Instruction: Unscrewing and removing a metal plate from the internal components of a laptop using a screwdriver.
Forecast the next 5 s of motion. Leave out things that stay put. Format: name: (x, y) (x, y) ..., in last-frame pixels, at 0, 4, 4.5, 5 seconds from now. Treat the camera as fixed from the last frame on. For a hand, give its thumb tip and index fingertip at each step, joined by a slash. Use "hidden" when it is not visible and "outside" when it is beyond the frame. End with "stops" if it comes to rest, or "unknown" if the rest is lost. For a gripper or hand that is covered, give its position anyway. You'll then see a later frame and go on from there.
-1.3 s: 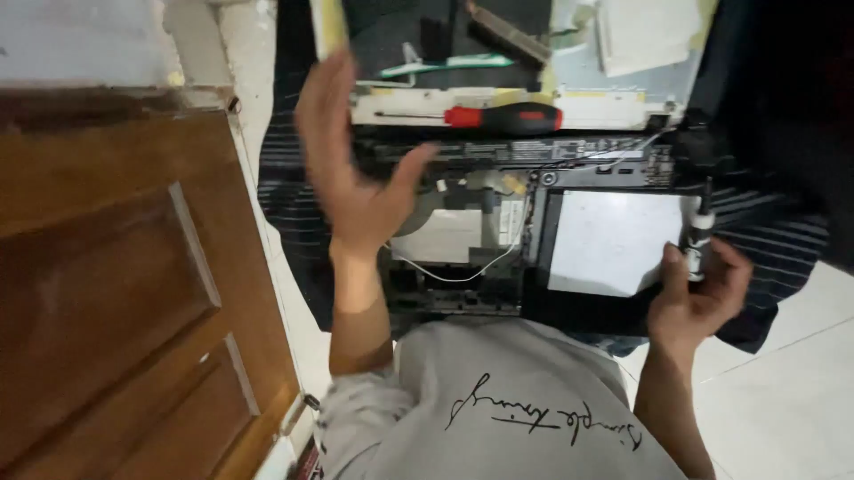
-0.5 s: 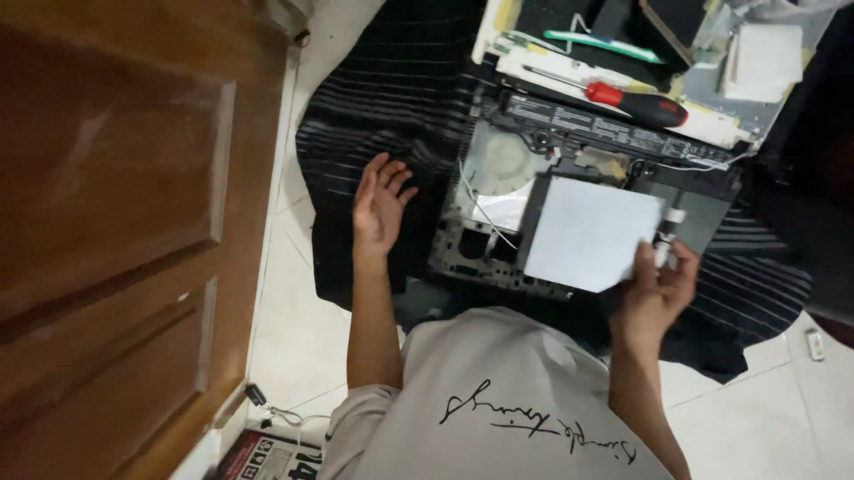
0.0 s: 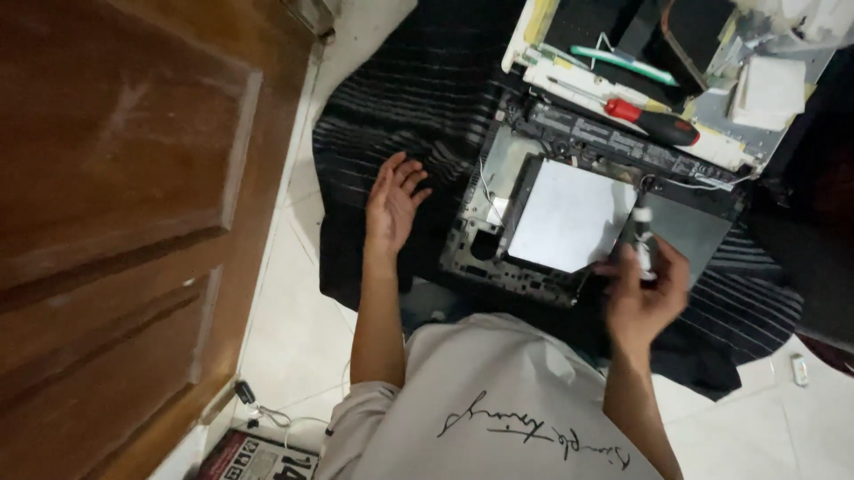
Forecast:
black and white screwdriver: (643, 241) (728, 250) (714, 255) (698, 222)
left hand: (388, 169)/(402, 155) outside (620, 236)/(617, 202) (617, 232)/(622, 189)
right hand: (628, 249)/(651, 239) (722, 256)/(734, 251) (703, 252)/(723, 250) (685, 212)/(701, 214)

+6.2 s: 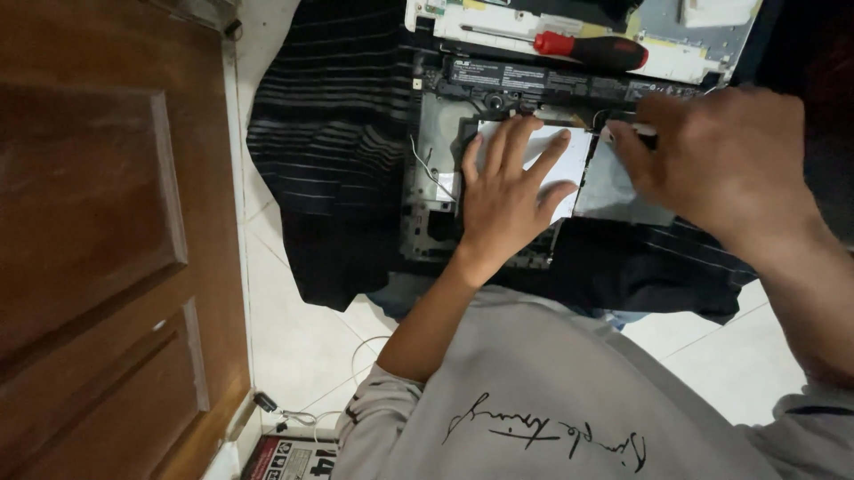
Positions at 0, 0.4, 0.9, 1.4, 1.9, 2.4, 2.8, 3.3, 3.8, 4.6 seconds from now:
black and white screwdriver: (632, 129) (622, 129) (618, 116) (608, 131) (617, 124) (624, 116) (626, 114) (628, 118) (634, 125) (640, 125)
right hand: (615, 124)/(656, 126) (672, 170)/(619, 138) (605, 139)/(613, 84) (621, 147)/(603, 121) (627, 130)/(621, 91) (638, 127)/(622, 85) (628, 128)/(610, 84) (606, 125)/(634, 67) (648, 142)/(636, 108) (645, 126)/(651, 111)

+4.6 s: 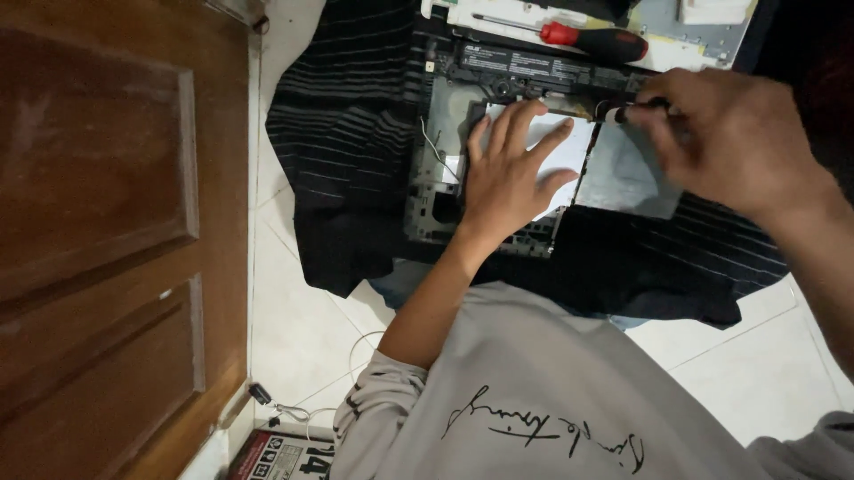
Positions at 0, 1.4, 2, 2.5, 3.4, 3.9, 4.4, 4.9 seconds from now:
black and white screwdriver: (636, 111) (635, 113) (638, 113) (640, 109) (648, 110) (652, 112) stops
right hand: (641, 112)/(647, 98) (631, 112)/(655, 92) (640, 124)/(646, 91) (623, 116)/(667, 92) (639, 116)/(669, 93) (652, 129)/(670, 87) stops

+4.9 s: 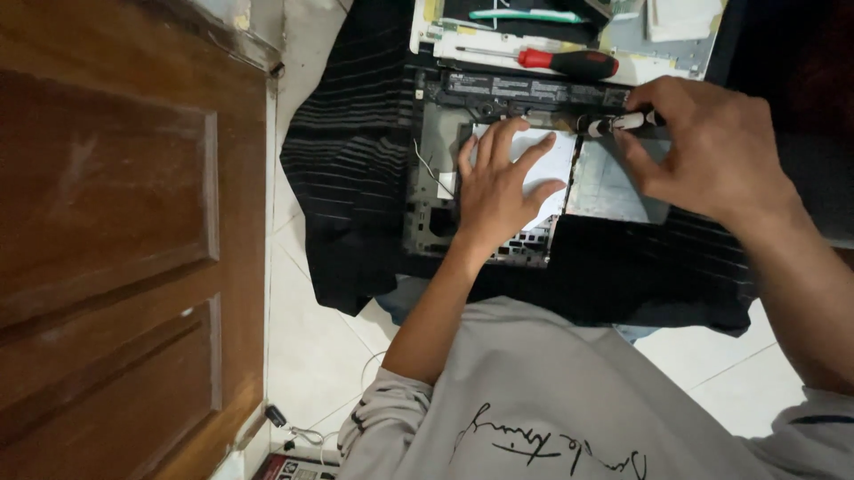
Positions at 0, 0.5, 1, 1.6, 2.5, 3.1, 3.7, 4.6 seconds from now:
black and white screwdriver: (622, 123) (616, 127) (605, 123) (610, 118) (635, 123) (662, 132) (712, 211) (726, 237)
left hand: (559, 185)/(551, 143) (559, 184)/(552, 140) (561, 183)/(553, 141) (562, 180)/(554, 138) (564, 180)/(555, 138) (565, 174)/(556, 138) (572, 136)/(571, 137) (579, 132)/(563, 136)
right hand: (625, 135)/(637, 102) (599, 130)/(639, 110) (613, 140)/(608, 104) (617, 135)/(593, 106) (634, 125)/(649, 100) (673, 129)/(691, 120) (734, 212)/(747, 216) (747, 235)/(748, 248)

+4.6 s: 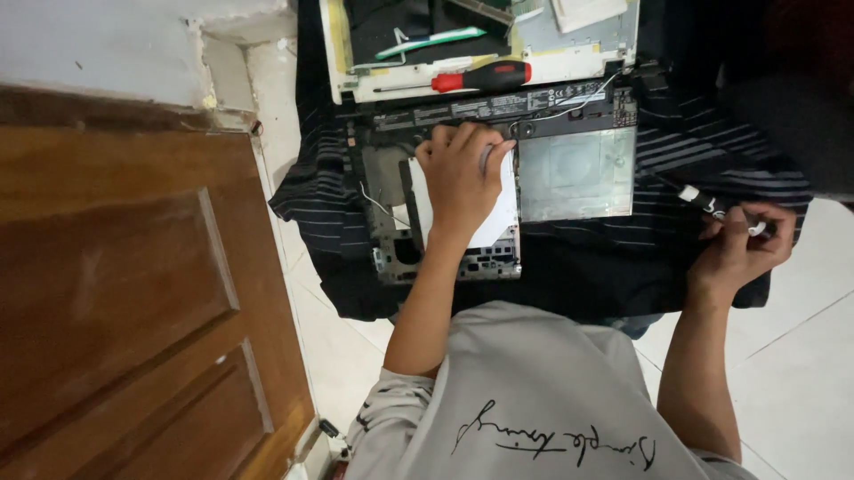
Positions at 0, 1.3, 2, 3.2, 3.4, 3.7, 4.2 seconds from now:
black and white screwdriver: (718, 211) (544, 152) (530, 142) (511, 139) (512, 138) (512, 134) (522, 135)
left hand: (510, 144)/(498, 150) (513, 158)/(498, 144) stops
right hand: (739, 207)/(746, 219) (539, 150)/(564, 137) (518, 117)/(555, 130) (514, 146)/(509, 118) (497, 146)/(520, 112) (501, 144)/(521, 113) (508, 137)/(526, 105)

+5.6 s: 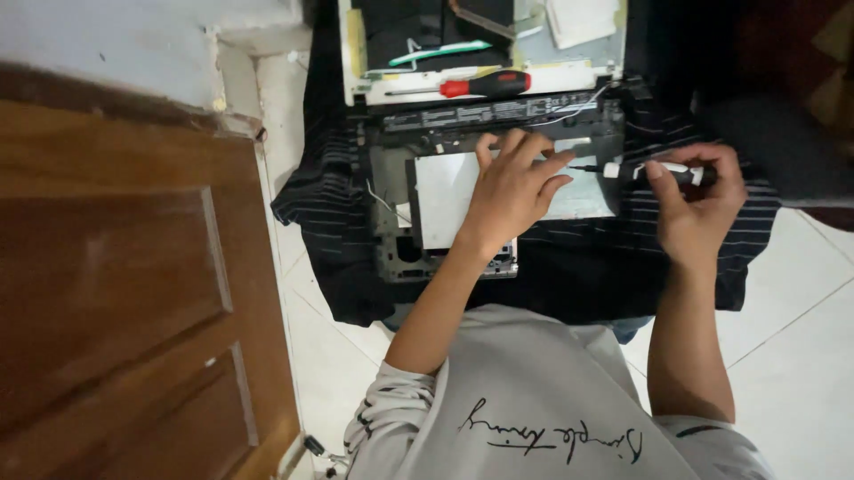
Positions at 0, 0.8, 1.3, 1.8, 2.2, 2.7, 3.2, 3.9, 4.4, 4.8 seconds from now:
black and white screwdriver: (646, 172) (696, 218) (647, 205) (586, 208) (506, 186) (433, 161) (429, 160) (398, 158) (388, 150) (389, 153)
left hand: (566, 176)/(572, 160) (524, 165)/(525, 155) (441, 209)/(423, 193) (454, 202)/(410, 174) (453, 198)/(420, 174) (452, 197)/(408, 172) stops
right hand: (652, 159)/(679, 160) (707, 207)/(724, 214) (659, 194)/(683, 201) (592, 196)/(613, 198) (503, 182)/(526, 175) (426, 160)/(438, 148) (420, 159)/(434, 146) (386, 160)/(408, 153) (374, 140)/(403, 136) (370, 140)/(398, 136)

